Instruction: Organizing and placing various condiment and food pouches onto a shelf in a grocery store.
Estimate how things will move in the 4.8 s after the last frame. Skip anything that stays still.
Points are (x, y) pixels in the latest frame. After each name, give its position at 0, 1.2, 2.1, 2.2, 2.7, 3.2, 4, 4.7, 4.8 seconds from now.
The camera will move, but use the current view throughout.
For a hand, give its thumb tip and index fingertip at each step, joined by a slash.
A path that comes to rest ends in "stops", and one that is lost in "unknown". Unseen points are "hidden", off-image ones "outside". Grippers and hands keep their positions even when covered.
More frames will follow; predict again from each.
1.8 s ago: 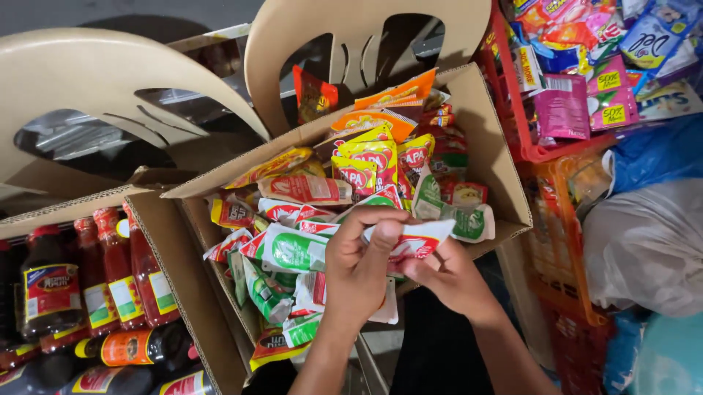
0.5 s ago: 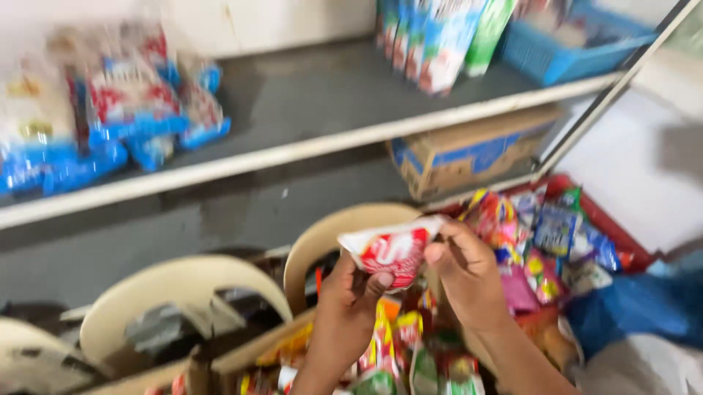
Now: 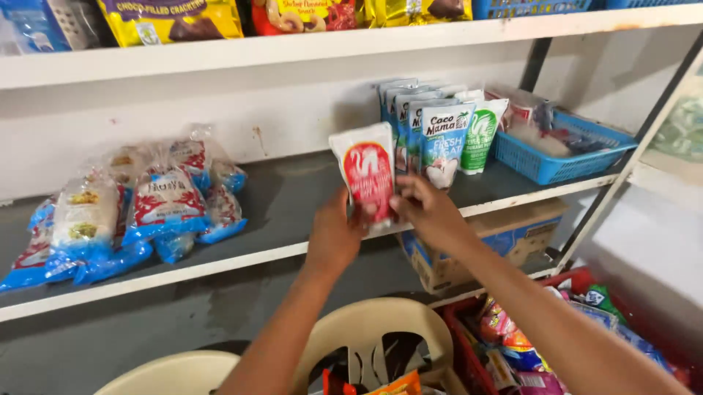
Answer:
red and white soy sauce pouch: (368, 176) (361, 120) (352, 121) (351, 120) (350, 123) (347, 141) stops
left hand: (373, 204)/(359, 189) (360, 173)/(358, 160) (363, 173)/(354, 154) (363, 175)/(355, 155) (361, 176)/(354, 158) (362, 176)/(352, 165) outside outside outside
right hand: (394, 202)/(395, 185) (373, 165)/(372, 154) (369, 166)/(358, 150) (368, 166)/(357, 150) (369, 171)/(357, 155) (377, 177)/(365, 170) outside outside outside

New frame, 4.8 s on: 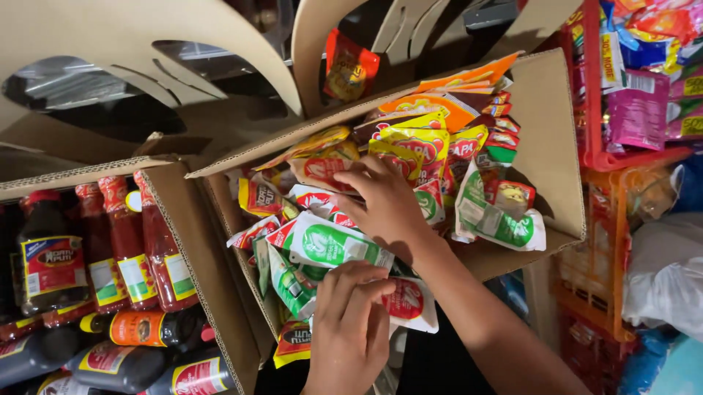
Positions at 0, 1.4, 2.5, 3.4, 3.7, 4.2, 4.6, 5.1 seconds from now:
red and white soy sauce pouch: (324, 169) (411, 213) outside hidden hidden hidden hidden hidden
left hand: (378, 305)/(386, 283) (431, 256)/(412, 228) (438, 30)/(451, 23) unknown
right hand: (338, 200)/(338, 177) (440, 224)/(431, 213) (562, 69)/(551, 36) unknown

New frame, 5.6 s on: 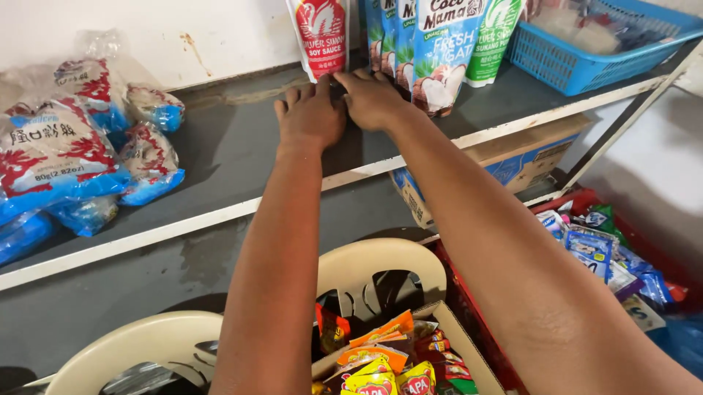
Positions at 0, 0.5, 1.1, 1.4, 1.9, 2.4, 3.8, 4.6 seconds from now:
red and white soy sauce pouch: (323, 33) outside stops
red and white soy sauce pouch: outside outside outside outside outside outside (359, 391) outside
left hand: (343, 99)/(323, 73) (339, 104)/(320, 85) (300, 152)/(288, 157) (303, 379)/(304, 373) outside outside outside outside

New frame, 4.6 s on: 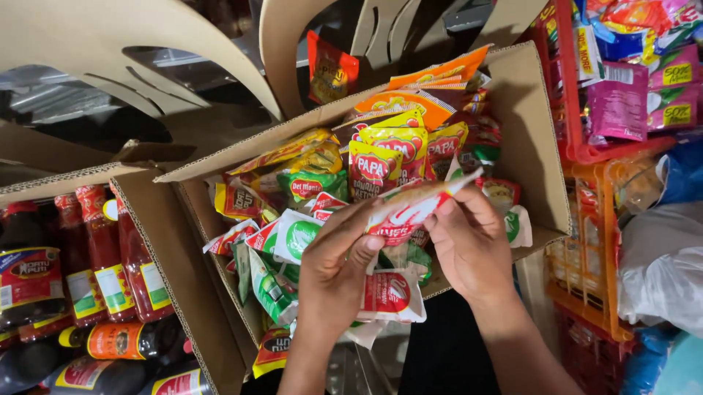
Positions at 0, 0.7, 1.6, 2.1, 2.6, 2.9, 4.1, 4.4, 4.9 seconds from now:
red and white soy sauce pouch: (413, 211) (442, 90) hidden hidden hidden hidden outside outside hidden
left hand: (378, 236)/(377, 205) (369, 146)/(364, 125) unknown
right hand: (449, 207)/(440, 194) (464, 130)/(457, 96) unknown

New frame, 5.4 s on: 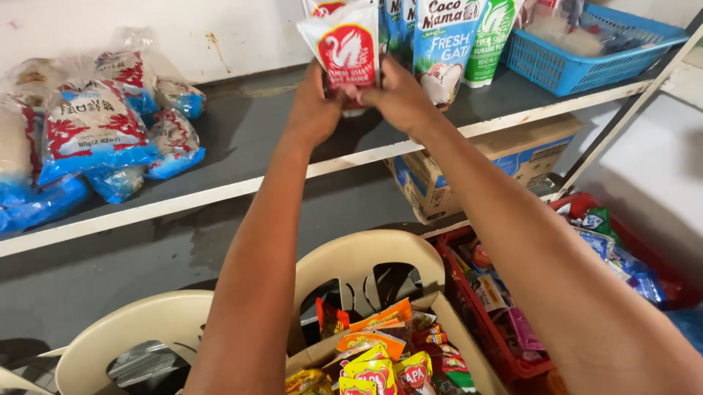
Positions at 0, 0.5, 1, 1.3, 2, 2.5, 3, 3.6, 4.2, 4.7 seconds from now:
left hand: (354, 91)/(339, 62) (363, 100)/(350, 65) (340, 95)/(326, 59) (344, 95)/(325, 62) (346, 99)/(330, 71) (344, 114)/(323, 88) unknown
right hand: (352, 91)/(356, 63) (371, 20)/(358, 19) (364, 94)/(374, 68) (367, 94)/(375, 66) (368, 98)/(369, 70) (365, 114)/(381, 84) (387, 184)/(399, 168) outside outside outside

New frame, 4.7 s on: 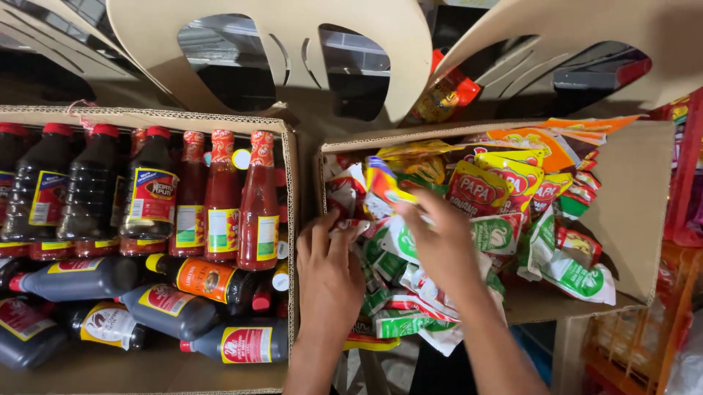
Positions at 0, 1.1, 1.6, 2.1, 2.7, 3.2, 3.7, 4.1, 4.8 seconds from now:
red and white soy sauce pouch: (349, 228) (359, 217) (449, 284) (500, 233) (555, 245) (533, 247) (558, 301) (661, 326) outside
red and white soy sauce pouch: (423, 287) (423, 287) (448, 285) (473, 282) (488, 260) (478, 270) stops
yellow Datu Puti pouch: (389, 184) (469, 205) stops
left hand: (347, 254)/(352, 229) (367, 245)/(368, 220) (465, 331)/(479, 299) (468, 233)/(470, 208) (501, 245)/(488, 218) (567, 279)/(545, 248) (551, 304)/(553, 278) (593, 339)/(596, 304) outside
right hand: (399, 208)/(403, 203) (458, 256)/(460, 236) (463, 305)/(473, 252) (493, 252)/(497, 233) (559, 259)/(564, 231) (595, 305)/(593, 278) (632, 275)/(623, 267) outside outside

